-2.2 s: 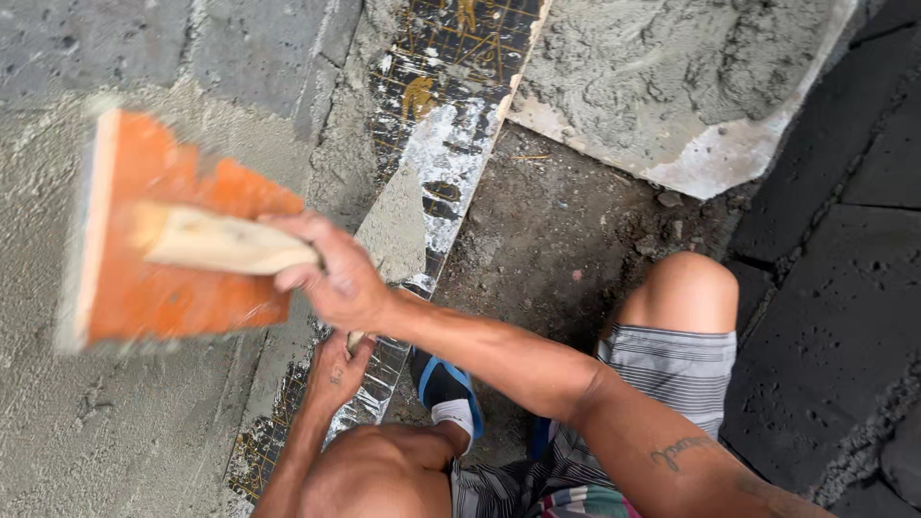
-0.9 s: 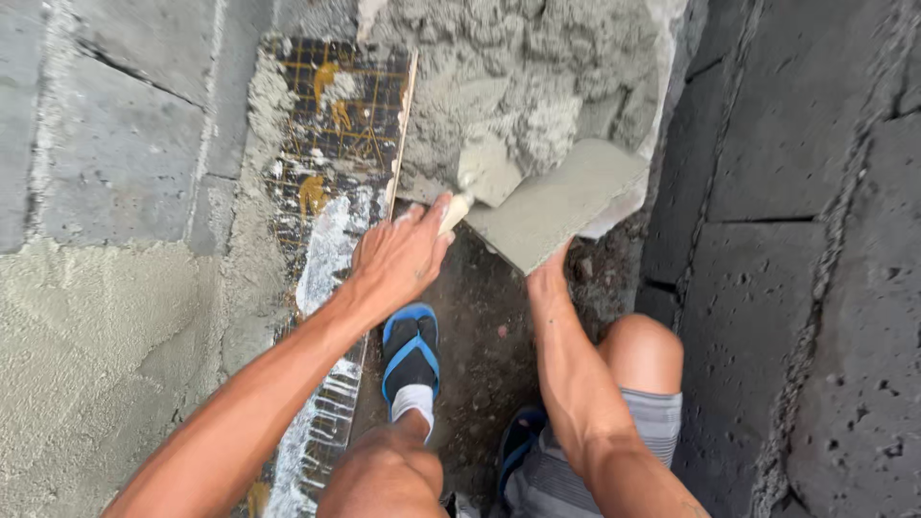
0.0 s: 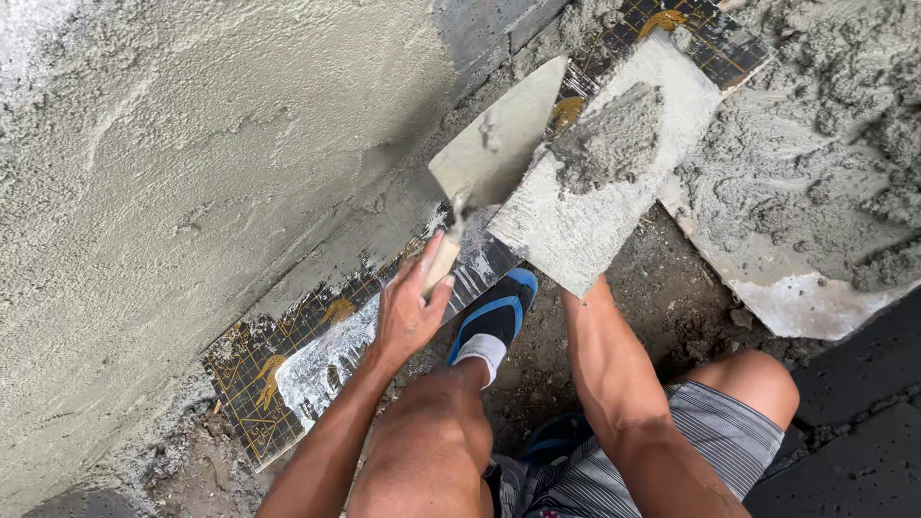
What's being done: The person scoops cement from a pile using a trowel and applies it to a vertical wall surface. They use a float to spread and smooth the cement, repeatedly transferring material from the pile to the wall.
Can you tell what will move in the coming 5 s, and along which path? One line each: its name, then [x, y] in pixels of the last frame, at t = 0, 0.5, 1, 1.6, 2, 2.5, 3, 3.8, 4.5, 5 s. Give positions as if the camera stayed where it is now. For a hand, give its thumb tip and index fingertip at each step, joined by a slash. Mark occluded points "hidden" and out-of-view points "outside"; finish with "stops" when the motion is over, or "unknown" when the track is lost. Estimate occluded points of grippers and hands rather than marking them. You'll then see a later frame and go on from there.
orange plastering float with wooden handle: [607, 161] [464, 61] [343, 18] [71, 5] [459, 75] [266, 41] [124, 191] [269, 73] [371, 140] [177, 222]
pointed metal trowel with wooden handle: [485, 161] [413, 285] [418, 265] [435, 243] [421, 263] [416, 280] [435, 257] [441, 243] [427, 296] [439, 283]
left hand: [445, 283]/[435, 233] [409, 369]/[396, 339] [415, 357]/[405, 329] [419, 336]/[412, 310] [415, 349]/[403, 320] [414, 340]/[404, 313] [421, 341]/[425, 332] [425, 343]/[416, 314] [429, 356]/[419, 329] [433, 363]/[427, 346]
right hand: [600, 164]/[568, 151] [515, 21]/[494, 12] outside [166, 113]/[216, 49] [486, 78]/[467, 86] [312, 53]/[338, 42] [252, 241]/[267, 172] [301, 124]/[331, 84] [375, 177]/[387, 160] [243, 280]/[254, 228]

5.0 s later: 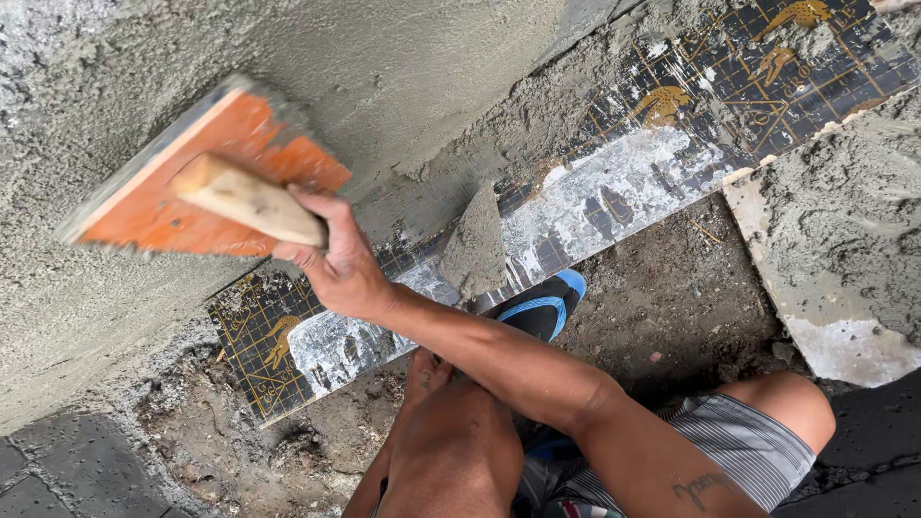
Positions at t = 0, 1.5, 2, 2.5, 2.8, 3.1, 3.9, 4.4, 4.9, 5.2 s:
orange plastering float with wooden handle: [213, 180] [819, 338] [843, 256] [749, 172] [672, 169] [570, 114] [544, 62] [572, 124] [825, 377] [833, 440]
pointed metal trowel with wooden handle: [472, 262] outside [908, 207] [697, 164] [594, 147] [436, 194] [413, 264] [461, 242] [824, 280] [893, 388]
left hand: [456, 346]/[450, 326] outside [752, 228]/[836, 211] [591, 208]/[660, 191] [519, 238]/[525, 201] [415, 278]/[397, 239] [460, 344]/[453, 311] [423, 296]/[419, 261] [735, 252]/[759, 232] [859, 377]/[849, 364]
right hand: [285, 257]/[300, 195] [851, 356]/[828, 341] [859, 259]/[835, 211] [735, 164]/[703, 132] [684, 156]/[651, 129] [618, 105]/[591, 94] [583, 64]/[557, 68] [626, 142]/[605, 116] [862, 404]/[846, 369] [870, 470]/[838, 443]

